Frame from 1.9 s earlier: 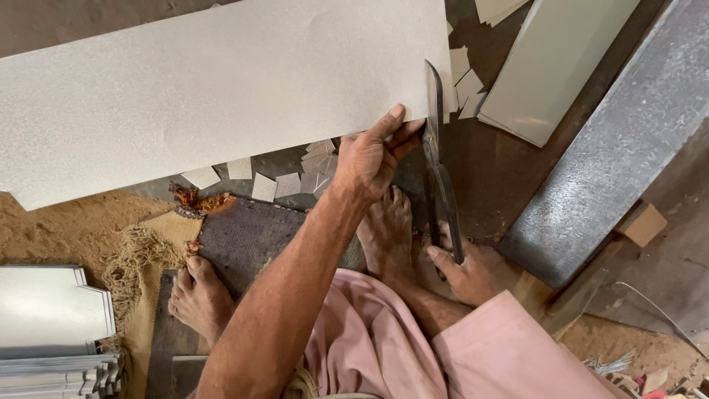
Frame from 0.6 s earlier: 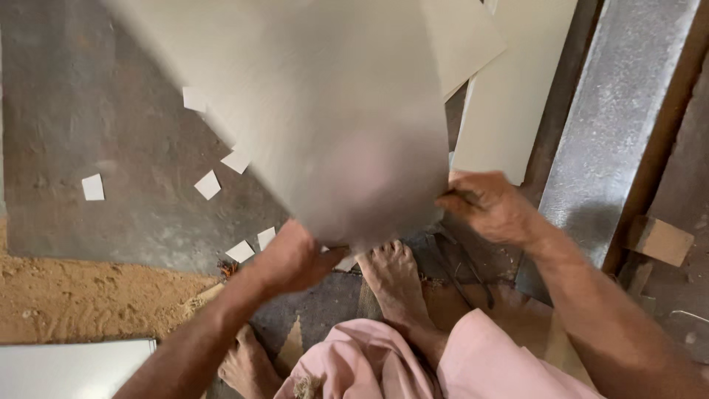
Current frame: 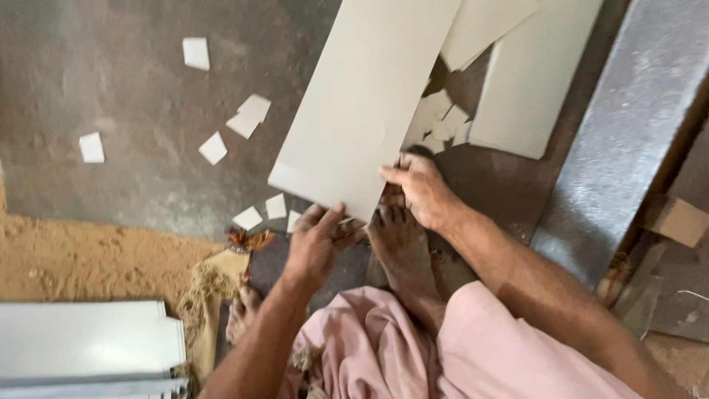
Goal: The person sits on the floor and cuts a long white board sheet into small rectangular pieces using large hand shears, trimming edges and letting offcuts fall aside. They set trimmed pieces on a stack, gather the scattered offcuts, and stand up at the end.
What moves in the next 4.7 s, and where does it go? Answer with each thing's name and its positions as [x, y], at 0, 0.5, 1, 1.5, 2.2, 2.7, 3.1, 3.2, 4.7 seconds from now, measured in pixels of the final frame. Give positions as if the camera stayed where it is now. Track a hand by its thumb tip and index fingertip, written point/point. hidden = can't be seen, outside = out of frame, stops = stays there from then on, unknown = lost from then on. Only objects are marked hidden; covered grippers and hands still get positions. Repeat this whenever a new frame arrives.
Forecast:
large metal hand shears: [434, 249] [449, 210] [437, 226] [410, 234] [382, 226] [381, 227] [375, 225] [375, 225] [438, 188]
long white metal sheet: [366, 94] [314, 137] [309, 157] [302, 167] [304, 169] [305, 167] [304, 163] [305, 161] [306, 114]
left hand: [330, 201]/[334, 202] [313, 202]/[310, 201] [307, 207]/[305, 212] [302, 208]/[301, 215] [308, 208]/[310, 204] [311, 209]/[310, 211] [309, 207]/[308, 209] [309, 207]/[308, 209] [310, 148]/[297, 145]
right hand: [391, 173]/[386, 175] [376, 228]/[375, 213] [441, 276]/[437, 256] [474, 298]/[452, 271] [439, 276]/[434, 272] [420, 272]/[431, 260] [417, 265]/[426, 261] [417, 264]/[424, 260] [380, 229]/[375, 205]

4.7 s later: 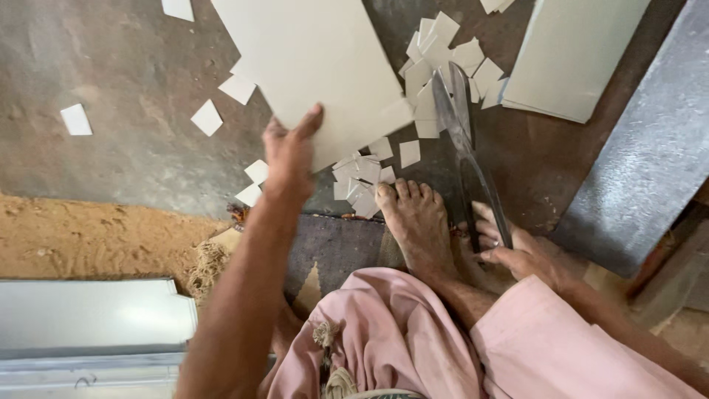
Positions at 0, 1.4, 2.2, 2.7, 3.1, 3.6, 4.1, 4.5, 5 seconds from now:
large metal hand shears: [466, 153] [452, 152] [424, 195] [413, 187] [409, 186] [401, 187] [396, 188] [400, 194] [437, 154]
long white metal sheet: [312, 67] [339, 59] [334, 79] [342, 84] [341, 84] [328, 76] [320, 67] [297, 33] outside
left hand: [318, 108]/[304, 105] [365, 147]/[372, 142] [333, 154]/[333, 152] [337, 154]/[338, 150] [340, 155]/[341, 150] [331, 159]/[330, 158] [337, 164]/[340, 174] [273, 66]/[267, 61] outside
right hand: [400, 201]/[394, 174] [393, 203]/[390, 184] [487, 268]/[461, 222] [458, 243]/[459, 231] [456, 248]/[447, 235] [447, 251]/[445, 229] [450, 248]/[450, 233] [457, 253]/[452, 244] [373, 202]/[380, 198]

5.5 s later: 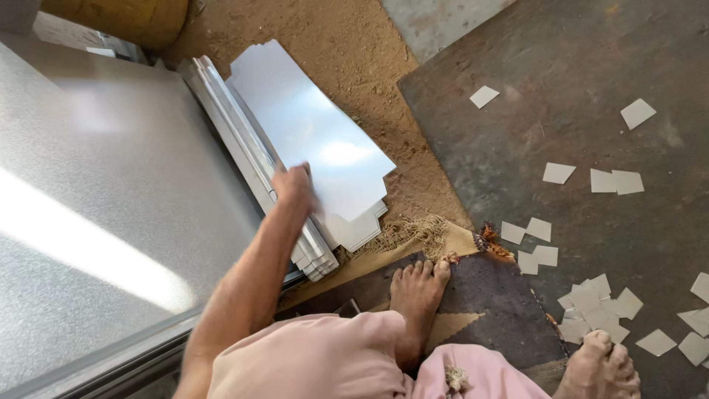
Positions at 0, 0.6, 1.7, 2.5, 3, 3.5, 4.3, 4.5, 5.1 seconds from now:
long white metal sheet: [310, 131] [317, 146] [310, 138] [312, 154] [312, 146] [312, 139] [357, 180] [358, 172] [328, 135]
left hand: [306, 161]/[288, 152] [332, 209]/[314, 189] [362, 239]/[389, 195] [364, 228]/[374, 198] [350, 206]/[363, 159] [355, 213]/[363, 176] [389, 233]/[395, 200] [395, 222]/[399, 188] [619, 204]/[604, 215]
right hand: [597, 336]/[597, 348] [601, 349]/[598, 363] [639, 395]/outside outside outside outside outside outside [639, 339]/[600, 339]

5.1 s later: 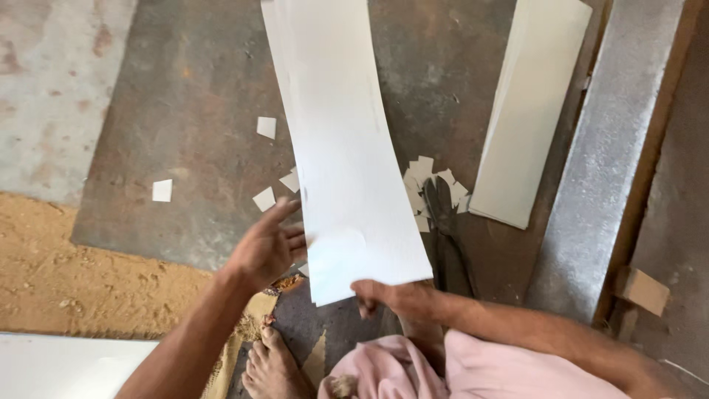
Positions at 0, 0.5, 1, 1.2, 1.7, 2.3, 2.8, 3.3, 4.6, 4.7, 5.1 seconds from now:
large metal hand shears: [444, 231] [444, 231] [444, 231] [444, 231] [444, 231] [444, 231] [444, 231] [444, 231] [444, 231] [444, 231] [453, 255]
long white metal sheet with printed text: [343, 150] [260, 158] [329, 258] [315, 250] [282, 275] [264, 220] [271, 236] [265, 238] [269, 236] [273, 235] [287, 238]
left hand: [286, 206]/[300, 208] [228, 240]/[220, 230] [169, 343]/[188, 333] [163, 340]/[166, 336] [110, 357]/[97, 345] [131, 318]/[100, 296] [137, 331]/[127, 310] [135, 327]/[126, 306] [388, 229]/[394, 226] [388, 229]/[394, 228] [383, 232]/[392, 233]
right hand: [357, 283]/[355, 295] [396, 264]/[388, 252] [429, 199]/[420, 171] [414, 210]/[406, 203] [401, 210]/[397, 203] [384, 187]/[393, 168] [414, 207]/[413, 171] [409, 197]/[410, 176] [432, 226]/[440, 205] [442, 258]/[463, 225] [459, 311]/[477, 299]

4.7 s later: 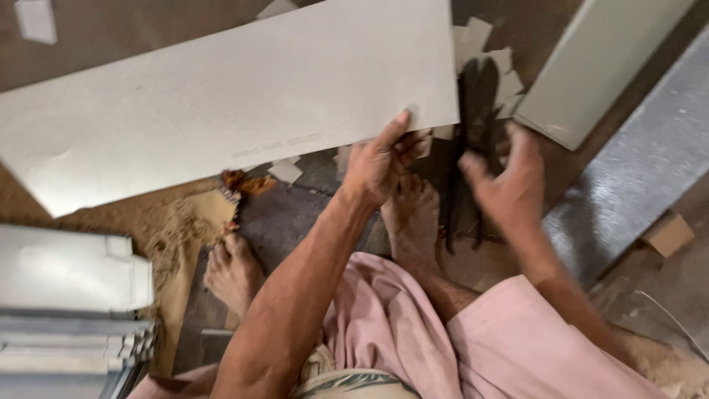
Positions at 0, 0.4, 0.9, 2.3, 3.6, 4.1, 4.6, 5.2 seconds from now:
large metal hand shears: [473, 150] [474, 156] [474, 172] [472, 165] [485, 192] [485, 192] [485, 192] [482, 184]
long white metal sheet with printed text: [238, 102] [258, 109] [270, 98] [274, 106] [279, 86] [457, 67] [354, 72] [321, 82]
left hand: [401, 115]/[409, 112] [394, 117]/[406, 120] [413, 100]/[425, 102] [419, 110]/[434, 112] [426, 181]/[423, 166] [383, 131]/[385, 131] [343, 159]/[347, 168] [316, 159]/[317, 164]
right hand: [464, 162]/[506, 122] [462, 221]/[486, 211] [476, 257]/[473, 225] [459, 252]/[461, 240] [570, 146]/[594, 104] [473, 135]/[467, 131] [404, 122]/[398, 121] [397, 188]/[399, 177]

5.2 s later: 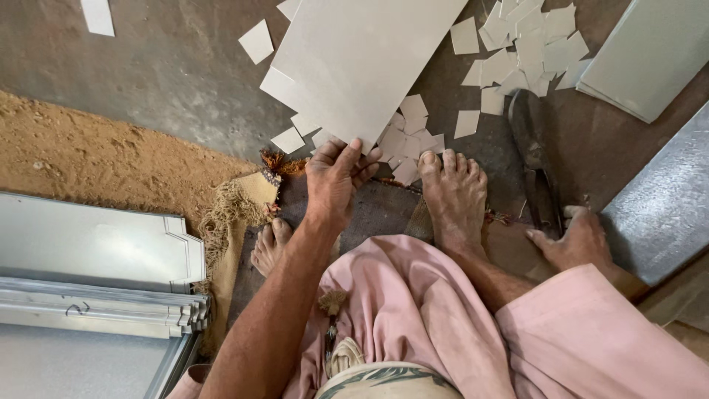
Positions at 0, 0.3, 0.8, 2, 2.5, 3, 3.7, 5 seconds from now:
large metal hand shears: [534, 164] [538, 167] [469, 185] [433, 168] [425, 164] [430, 164] [462, 146] [488, 125]
long white metal sheet with printed text: [360, 61] [358, 68] [351, 95] [351, 91] [351, 80] [385, 18] [299, 8] [393, 5]
left hand: [355, 141]/[356, 146] [350, 141]/[354, 143] [349, 143]/[353, 143] [355, 140]/[358, 144] [353, 136]/[357, 140] [297, 47]/[291, 47] [275, 72]/[271, 66] [407, 104]/[408, 103]
right hand: [438, 170]/[441, 159] [434, 172]/[432, 155] [540, 252]/[521, 234] [475, 220]/[489, 212] [474, 208]/[478, 200] [479, 203]/[483, 195] [510, 233]/[491, 186] [477, 210]/[482, 203]

